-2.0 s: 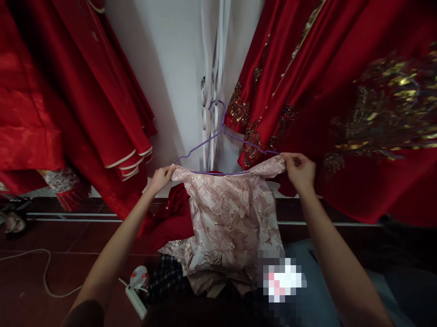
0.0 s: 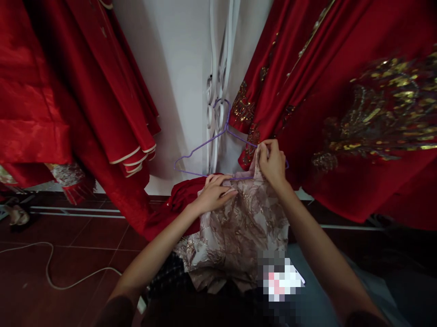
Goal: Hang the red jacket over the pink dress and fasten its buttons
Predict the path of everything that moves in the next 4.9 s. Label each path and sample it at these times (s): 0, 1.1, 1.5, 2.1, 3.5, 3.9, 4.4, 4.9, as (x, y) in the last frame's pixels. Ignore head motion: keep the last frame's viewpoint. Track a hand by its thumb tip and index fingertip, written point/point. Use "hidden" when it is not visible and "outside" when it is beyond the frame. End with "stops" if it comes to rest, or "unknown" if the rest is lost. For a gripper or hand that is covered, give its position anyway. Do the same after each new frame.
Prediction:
red jacket: (178, 207) (178, 207) (178, 207) (169, 205) (189, 183) (190, 183) (199, 177) (227, 186)
pink brocade dress: (239, 229) (235, 226) (233, 225) (234, 224) (216, 246) stops
left hand: (237, 194)/(233, 197) (174, 172)/(175, 174) (181, 155)/(185, 155) (169, 159)/(169, 164) (204, 153)/(200, 156) (203, 155)/(200, 158) (206, 156)/(203, 157) (201, 154)/(198, 156)
right hand: (261, 147)/(258, 147) (267, 140)/(269, 144) (262, 146)/(264, 149) (262, 145)/(265, 148) (239, 149)/(240, 146) (287, 148)/(284, 148) (269, 154)/(263, 158) (232, 185)/(242, 172)

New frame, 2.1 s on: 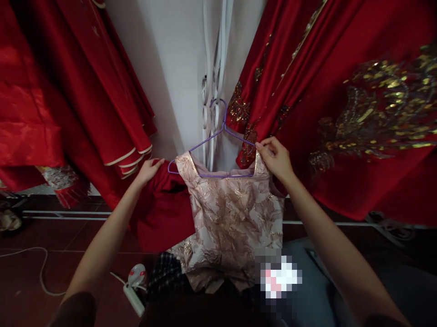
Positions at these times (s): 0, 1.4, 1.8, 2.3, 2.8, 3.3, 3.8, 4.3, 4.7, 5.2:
red jacket: (165, 207) (185, 185) (186, 185) (195, 178) (222, 188) (220, 190) (221, 191) stops
pink brocade dress: (231, 225) (212, 249) stops
left hand: (166, 160)/(165, 165) (200, 154)/(196, 157) (200, 155)/(196, 159) (202, 157)/(199, 158) (197, 155)/(194, 157) (205, 173)/(206, 169) (212, 185)/(212, 175) (210, 185)/(212, 181) (213, 186)/(213, 184) (214, 188)/(214, 189)
right hand: (258, 146)/(260, 149) (235, 149)/(236, 146) (283, 148)/(280, 148) (265, 154)/(259, 158) (229, 185)/(238, 172) (223, 177)/(227, 175) (222, 187)/(222, 178) (218, 183)/(216, 179) (219, 182)/(215, 175) (218, 185)/(212, 177)

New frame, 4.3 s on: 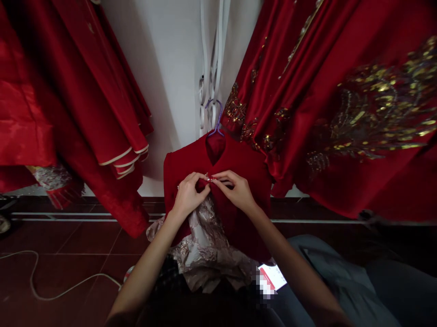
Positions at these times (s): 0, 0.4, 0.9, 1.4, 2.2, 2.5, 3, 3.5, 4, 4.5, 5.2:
left hand: (207, 185)/(209, 181) (210, 186)/(210, 184) (211, 188)/(211, 188) (192, 202)/(190, 198) (199, 207)/(198, 197) (200, 203)/(197, 195) (199, 201)/(198, 198) (188, 193)/(183, 189) (187, 193)/(184, 186) (186, 194)/(185, 188) (187, 220)/(185, 210)
right hand: (215, 183)/(213, 179) (217, 182)/(212, 175) (215, 185)/(210, 177) (228, 205)/(231, 198) (205, 204)/(206, 196) (202, 204)/(201, 199) (203, 204)/(205, 201) (193, 196)/(194, 191) (192, 191)/(192, 188) (193, 190)/(192, 187) (209, 198)/(206, 200)

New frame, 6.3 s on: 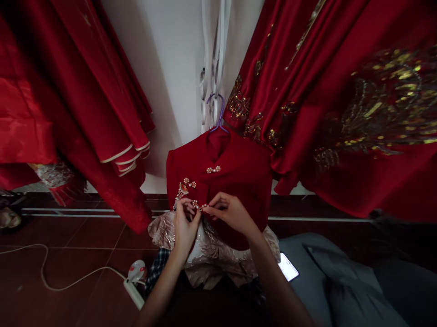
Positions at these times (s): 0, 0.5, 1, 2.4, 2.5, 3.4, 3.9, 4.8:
left hand: (199, 211)/(192, 204) (199, 211)/(198, 210) (198, 213)/(200, 212) (200, 215)/(201, 212) (201, 215)/(200, 212) (191, 186)/(192, 185) (204, 175)/(208, 175) (219, 174)/(218, 170)
right hand: (205, 209)/(211, 208) (203, 208)/(208, 207) (205, 209)/(210, 208) (208, 213)/(208, 213) (208, 213)/(207, 212) (214, 216)/(215, 215) (221, 228)/(221, 225) (229, 210)/(227, 208)

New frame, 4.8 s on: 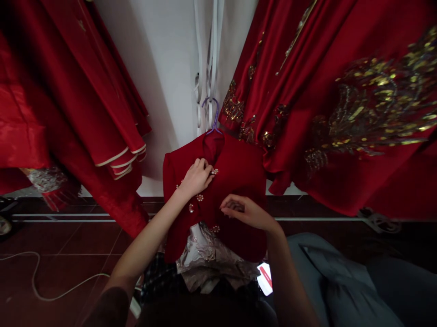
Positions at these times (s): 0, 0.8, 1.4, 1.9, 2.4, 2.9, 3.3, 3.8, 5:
red jacket: (215, 193) (212, 193) (211, 162) (165, 212) (164, 221) stops
pink brocade dress: (210, 259) (210, 259) (210, 259) (216, 240) (221, 225) (219, 228) (223, 229) (226, 228) (230, 232)
left hand: (214, 176)/(213, 172) (214, 173)/(215, 173) (166, 162)/(167, 154) (164, 181)/(165, 177) (184, 162)/(181, 153) (160, 166)/(163, 171) (188, 172)/(188, 174) (213, 190)/(214, 189) (211, 186)/(217, 186)
right hand: (224, 212)/(222, 210) (218, 173)/(218, 163) (234, 153)/(242, 160) unknown

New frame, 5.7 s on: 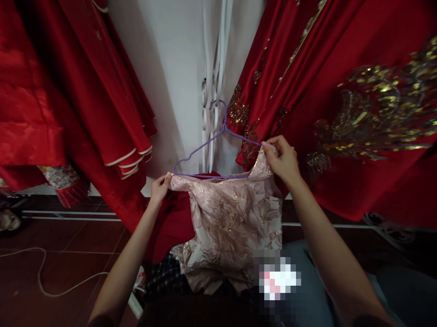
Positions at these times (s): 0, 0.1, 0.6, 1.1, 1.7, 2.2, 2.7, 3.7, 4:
red jacket: (173, 222) (173, 222) (173, 222) (173, 222) (171, 219) (166, 204) (170, 200) (174, 195) (170, 196)
left hand: (171, 174)/(173, 177) (171, 173)/(173, 175) (178, 159)/(180, 161) (168, 169)/(170, 170) (173, 180)/(171, 180) (167, 149)/(169, 154) (186, 149)/(184, 157) (198, 156)/(193, 164) (196, 156)/(193, 162)
right hand: (264, 144)/(264, 146) (264, 144)/(265, 146) (264, 145)/(266, 147) (266, 143)/(268, 146) (258, 150)/(260, 153) (259, 151)/(262, 153) (262, 151)/(266, 154) (231, 175)/(229, 169) (220, 163)/(225, 164)

